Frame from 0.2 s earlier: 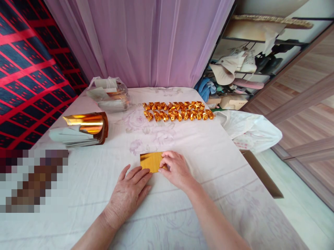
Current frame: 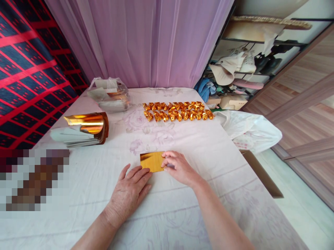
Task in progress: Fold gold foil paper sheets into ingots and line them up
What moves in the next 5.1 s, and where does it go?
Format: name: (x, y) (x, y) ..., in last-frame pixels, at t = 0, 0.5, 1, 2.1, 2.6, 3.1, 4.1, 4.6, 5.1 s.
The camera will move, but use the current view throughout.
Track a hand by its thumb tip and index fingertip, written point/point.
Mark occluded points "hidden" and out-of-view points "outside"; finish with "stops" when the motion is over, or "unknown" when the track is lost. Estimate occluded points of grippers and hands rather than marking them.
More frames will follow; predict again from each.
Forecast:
left hand: (150, 184)/(153, 174) (145, 179)/(149, 174) (143, 175)/(144, 170) (142, 173)/(144, 169) (142, 173)/(144, 171) (140, 170)/(141, 171) (140, 170)/(141, 171) (140, 170)/(140, 168) (156, 186)/(159, 177)

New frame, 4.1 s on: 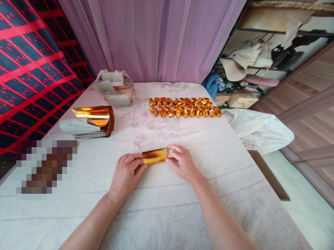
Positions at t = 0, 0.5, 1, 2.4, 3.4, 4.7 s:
left hand: (144, 163)/(145, 165) (144, 163)/(144, 162) (160, 180)/(163, 172) (166, 187)/(163, 170) stops

